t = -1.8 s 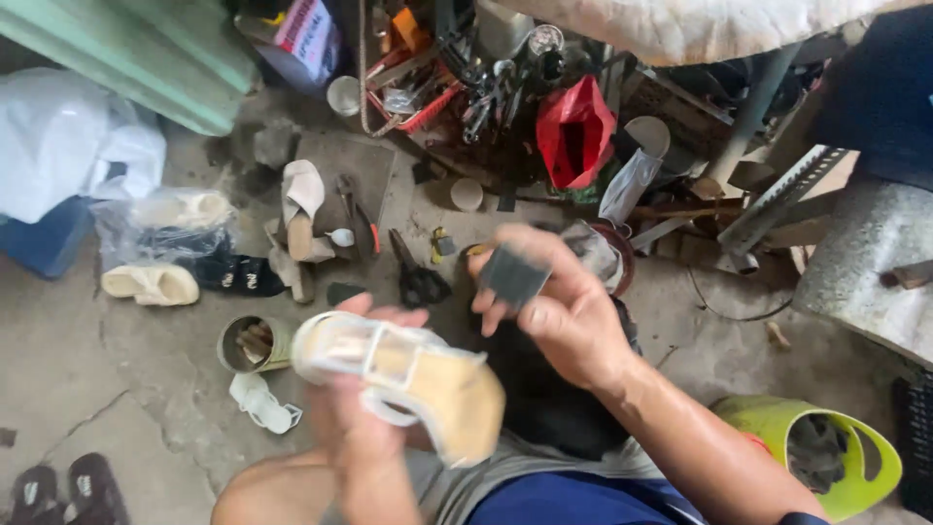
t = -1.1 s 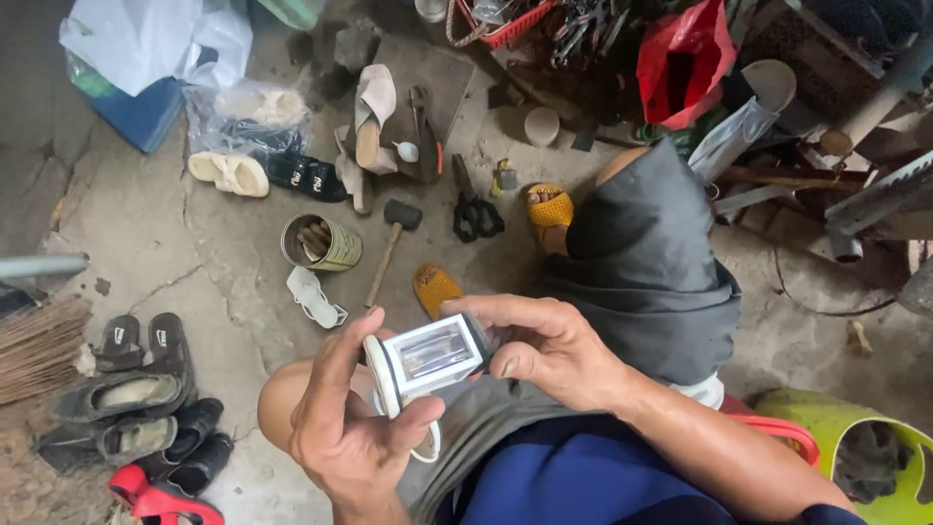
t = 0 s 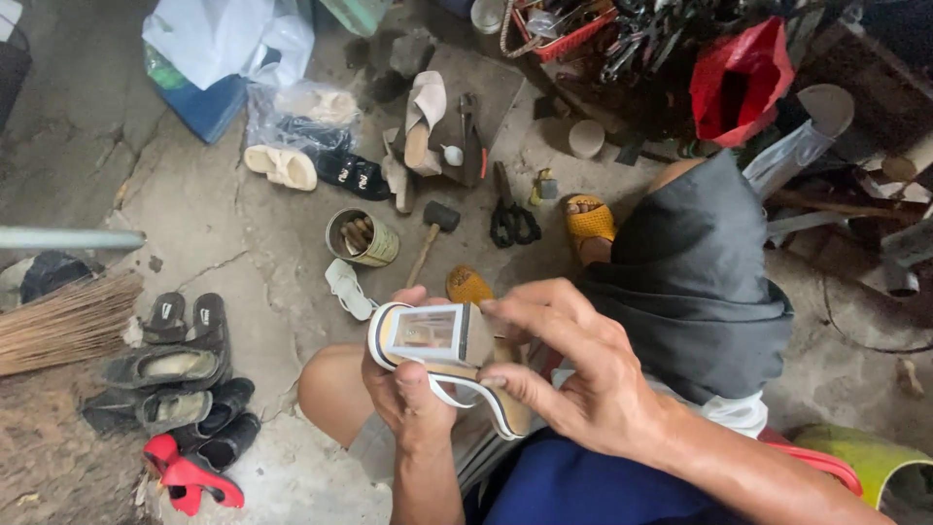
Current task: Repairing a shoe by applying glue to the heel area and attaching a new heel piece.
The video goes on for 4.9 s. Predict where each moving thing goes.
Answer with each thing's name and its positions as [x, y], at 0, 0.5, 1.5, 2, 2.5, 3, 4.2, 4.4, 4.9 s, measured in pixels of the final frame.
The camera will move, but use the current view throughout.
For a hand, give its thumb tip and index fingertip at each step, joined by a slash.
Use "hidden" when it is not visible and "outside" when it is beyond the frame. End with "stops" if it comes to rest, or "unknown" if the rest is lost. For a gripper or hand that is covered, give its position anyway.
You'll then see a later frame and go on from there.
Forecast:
white sandal with clear block heel: [434, 344] [422, 360] [424, 363] [436, 354] [445, 345] [452, 338] [452, 345] [453, 344] [466, 318]
dark square rubber heel piece: [475, 334] [463, 367] [476, 373] [490, 355] [494, 339] [499, 321] [501, 336] [502, 338] [494, 337]
left hand: [409, 369]/[421, 298] [389, 392]/[424, 304] [408, 394]/[424, 310] [424, 377]/[428, 303] [430, 361]/[435, 298] [432, 344]/[438, 294] [435, 359]/[442, 294] [435, 360]/[442, 291] [455, 358]/[434, 286]
right hand: [493, 379]/[492, 308] [469, 411]/[483, 330] [477, 415]/[494, 338] [493, 397]/[506, 324] [500, 383]/[503, 316] [502, 363]/[507, 303] [505, 381]/[516, 313] [504, 383]/[518, 315] [490, 365]/[514, 312]

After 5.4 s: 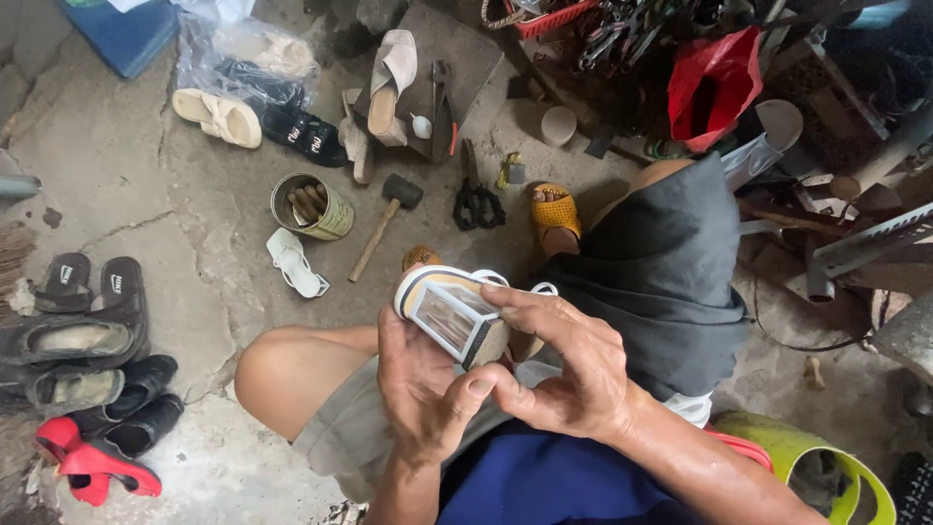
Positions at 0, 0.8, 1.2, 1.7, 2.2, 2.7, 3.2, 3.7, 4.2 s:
white sandal with clear block heel: [452, 309] [454, 309] [454, 363] [466, 336] [477, 331] [485, 334] [503, 373] [510, 319] [505, 346]
dark square rubber heel piece: [488, 344] [485, 349] [373, 320] [444, 341] [495, 369] [512, 388] [534, 419] [553, 366] [538, 396]
left hand: [482, 374]/[427, 280] [494, 356]/[431, 293] [363, 313]/[403, 275] [438, 347]/[440, 304] [502, 374]/[455, 286] [519, 390]/[450, 286] [522, 429]/[469, 329] [542, 382]/[462, 288] [510, 395]/[446, 308]
right hand: [478, 378]/[512, 317] [482, 374]/[505, 327] [562, 358]/[578, 252] [511, 363]/[490, 259] [518, 372]/[487, 286] [544, 406]/[491, 269] [529, 455]/[488, 316] [573, 388]/[506, 258] [529, 429]/[494, 275]

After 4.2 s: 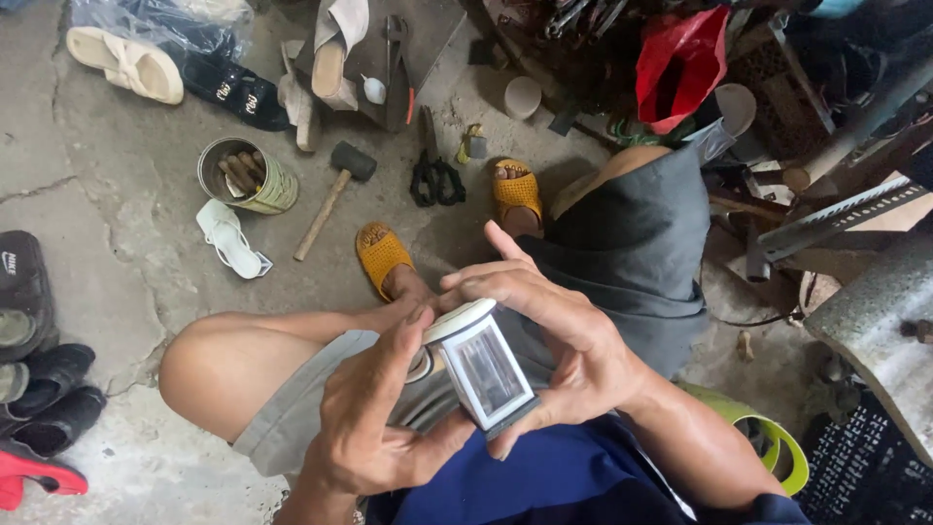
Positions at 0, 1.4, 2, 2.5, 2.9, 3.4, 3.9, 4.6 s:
white sandal with clear block heel: [477, 362] [401, 236] [356, 191] [384, 220] [432, 236] [477, 261] [478, 255] [386, 238]
dark square rubber heel piece: [513, 417] [535, 269] [464, 312] [429, 329] [468, 385] [488, 397] [483, 394] [419, 346]
left hand: [480, 408]/[410, 319] [523, 329]/[461, 259] [444, 319]/[410, 260] [400, 322]/[422, 259] [473, 409]/[428, 289] [500, 417]/[440, 320] [506, 404]/[443, 312] [415, 344]/[429, 277]
right hand: [503, 456]/[465, 284] [546, 260]/[479, 238] [487, 339]/[437, 276] [453, 391]/[443, 272] [486, 418]/[461, 345] [493, 421]/[473, 375] [478, 419]/[466, 372] [460, 403]/[460, 282]

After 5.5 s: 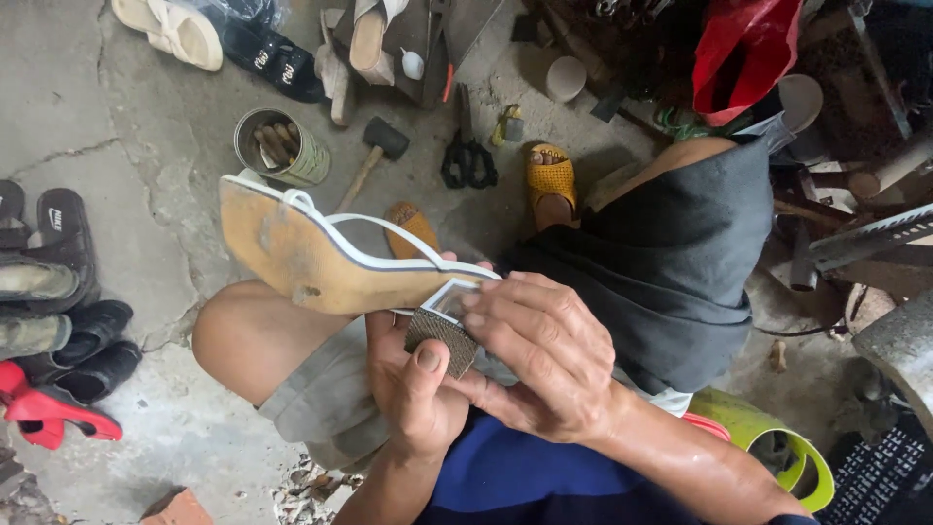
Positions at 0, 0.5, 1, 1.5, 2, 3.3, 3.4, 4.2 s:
white sandal with clear block heel: [350, 265] [345, 262] [328, 299] [384, 251] [328, 326] [493, 213] [459, 215] [396, 244]
dark square rubber heel piece: [442, 343] [442, 325] [452, 368] [403, 305] [436, 397] [546, 306] [553, 305] [467, 258]
left hand: [436, 348]/[435, 262] [437, 330]/[425, 258] [409, 361]/[426, 269] [396, 307]/[423, 257] [425, 404]/[407, 279] [537, 343]/[450, 276] [489, 378]/[452, 256] [402, 317]/[400, 248]
right hand: [446, 378]/[477, 322] [444, 369]/[472, 303] [450, 396]/[469, 346] [444, 388]/[490, 255] [451, 426]/[471, 276] [552, 305]/[482, 266] [553, 291]/[472, 302] [455, 395]/[484, 245]

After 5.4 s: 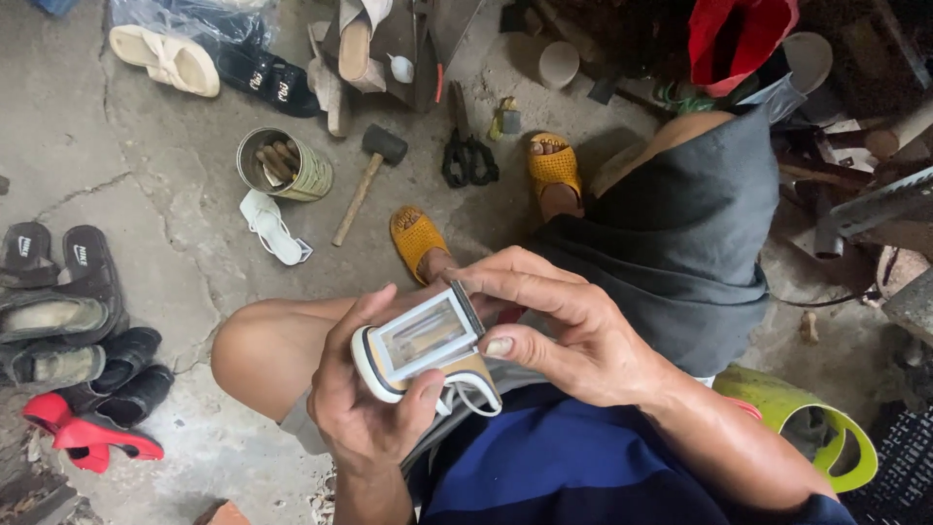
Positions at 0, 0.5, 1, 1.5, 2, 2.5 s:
white sandal with clear block heel: [423, 347] [417, 344] [415, 326] [414, 319] [401, 336] [396, 339]
dark square rubber heel piece: [468, 308] [467, 306] [450, 288] [448, 279] [443, 300] [445, 318]
left hand: [429, 373]/[378, 299] [413, 359]/[380, 293] [394, 325]/[380, 273] [399, 321]/[366, 272] [381, 342]/[352, 282] [391, 369]/[351, 301]
right hand: [494, 349]/[457, 280] [483, 341]/[453, 282] [459, 346]/[448, 255] [475, 323]/[450, 257] [465, 342]/[444, 269] [461, 362]/[450, 283]

